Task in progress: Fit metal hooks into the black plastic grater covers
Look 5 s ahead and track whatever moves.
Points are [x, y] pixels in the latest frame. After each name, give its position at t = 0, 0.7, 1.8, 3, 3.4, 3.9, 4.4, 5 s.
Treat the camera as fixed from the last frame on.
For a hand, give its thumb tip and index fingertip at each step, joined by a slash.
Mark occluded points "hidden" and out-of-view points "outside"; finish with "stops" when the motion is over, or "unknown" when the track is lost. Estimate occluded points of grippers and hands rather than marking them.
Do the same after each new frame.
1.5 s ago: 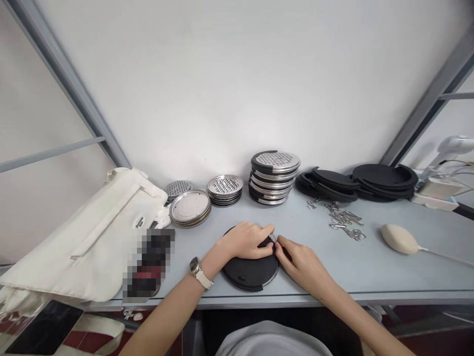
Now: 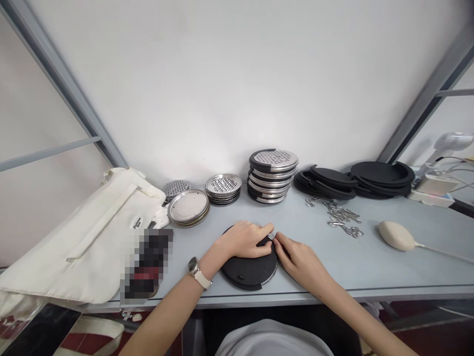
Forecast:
left hand: [269, 243]/[267, 237] [270, 243]/[267, 238] [270, 243]/[266, 238] [270, 243]/[267, 238] [270, 243]/[267, 238] [272, 242]/[269, 236] [269, 238]/[270, 221] [269, 243]/[272, 228]
right hand: [276, 243]/[275, 250] [276, 243]/[277, 253] [276, 244]/[279, 253] [276, 243]/[278, 253] [276, 242]/[279, 254] [276, 245]/[283, 259] [278, 239]/[282, 250] [277, 241]/[277, 251]

